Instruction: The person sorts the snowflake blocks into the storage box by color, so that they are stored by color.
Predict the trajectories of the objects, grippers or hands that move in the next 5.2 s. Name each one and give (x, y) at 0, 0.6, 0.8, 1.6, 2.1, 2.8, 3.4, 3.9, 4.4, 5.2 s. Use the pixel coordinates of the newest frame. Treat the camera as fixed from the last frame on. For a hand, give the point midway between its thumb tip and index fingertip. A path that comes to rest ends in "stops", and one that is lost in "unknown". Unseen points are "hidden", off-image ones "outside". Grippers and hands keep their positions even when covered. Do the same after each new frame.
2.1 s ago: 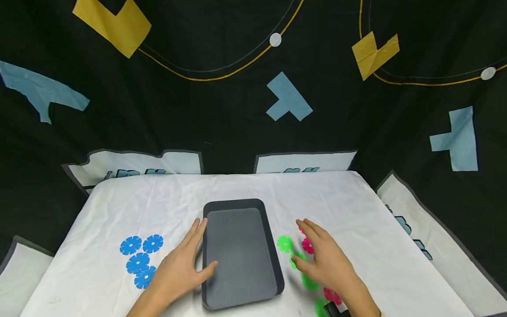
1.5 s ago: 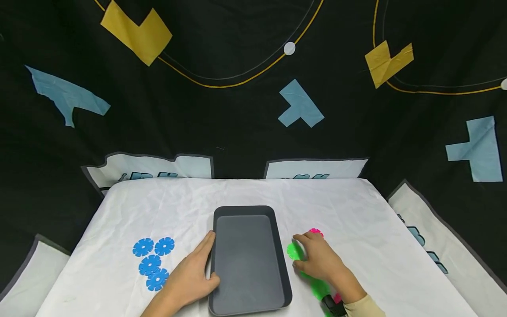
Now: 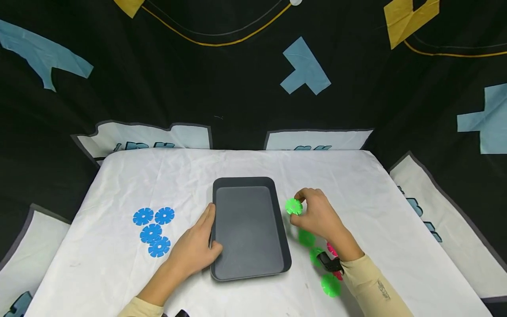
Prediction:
green snowflake block: (294, 207) (267, 192) (256, 191) (228, 197) stops
right hand: (288, 207) (262, 193) (250, 191) (222, 196) (219, 196) (236, 191) (263, 199) (289, 213) (299, 233) (296, 241)

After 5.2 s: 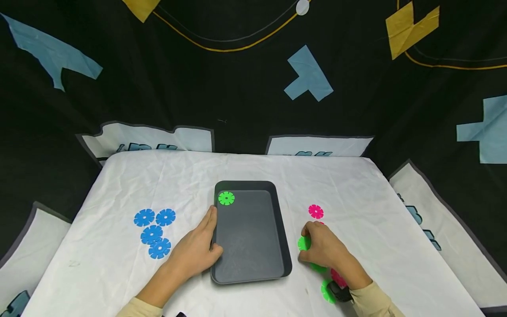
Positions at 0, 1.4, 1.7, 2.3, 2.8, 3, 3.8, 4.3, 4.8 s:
green snowflake block: (306, 244) (289, 214) (278, 209) (259, 206) (246, 208) (242, 210) (226, 216) stops
right hand: (296, 245) (283, 215) (274, 211) (254, 207) (240, 209) (236, 209) (220, 215) (231, 209) (263, 200)

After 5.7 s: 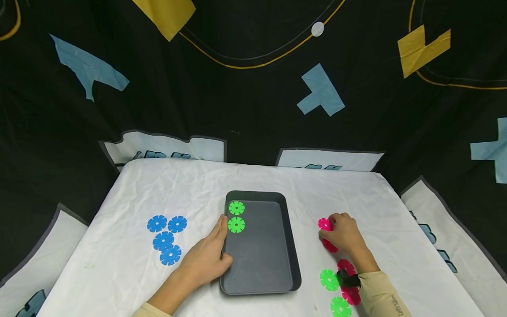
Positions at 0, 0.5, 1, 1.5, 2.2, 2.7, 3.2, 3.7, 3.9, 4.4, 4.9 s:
pink snowflake block: (326, 225) (323, 226) (315, 223) (299, 216) (267, 225) (245, 233) (233, 245) (243, 236) (250, 229) (255, 224) (256, 225)
right hand: (318, 224) (318, 228) (310, 223) (292, 217) (261, 225) (240, 233) (229, 247) (239, 238) (245, 231) (250, 225) (264, 219)

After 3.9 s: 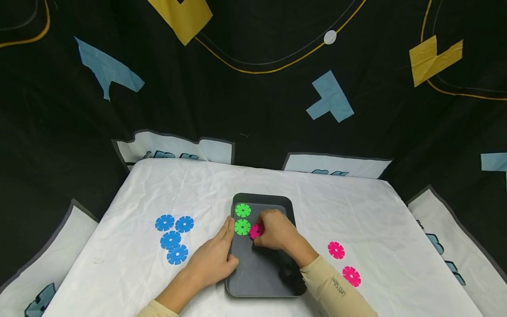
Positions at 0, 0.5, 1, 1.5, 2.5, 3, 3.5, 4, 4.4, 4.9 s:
green snowflake block: (335, 285) (335, 285) (335, 285) (335, 285) (335, 287) (330, 278) (312, 255) (286, 243) (268, 239) (245, 245)
right hand: (252, 234) (256, 227) (270, 222) (303, 239) (324, 286) (319, 276) (302, 254) (277, 243) (260, 239) (238, 245)

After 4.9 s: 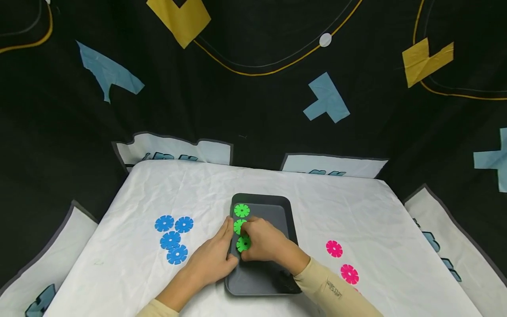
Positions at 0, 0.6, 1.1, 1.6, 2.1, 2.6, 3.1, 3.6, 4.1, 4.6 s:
green snowflake block: (345, 313) (345, 313) (345, 313) (345, 313) (345, 313) (345, 313) (347, 314) (331, 298) (302, 268) (267, 263)
right hand: (237, 244) (234, 246) (256, 236) (288, 245) (313, 268) (328, 307) (330, 316) (319, 300) (293, 269) (257, 264)

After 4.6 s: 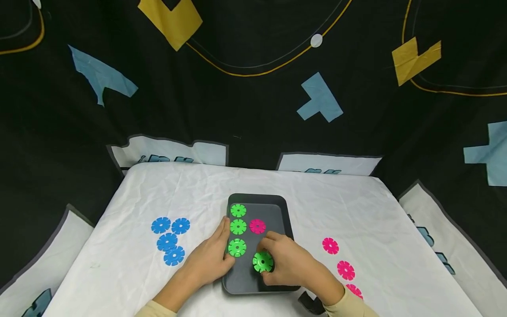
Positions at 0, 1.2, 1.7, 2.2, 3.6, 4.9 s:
green snowflake block: (263, 262) (240, 275) stops
pink snowflake block: (330, 246) (330, 246) (330, 246) hidden (321, 242) (289, 218)
right hand: (254, 263) (240, 263) (266, 244) (298, 237) (316, 242) (283, 219)

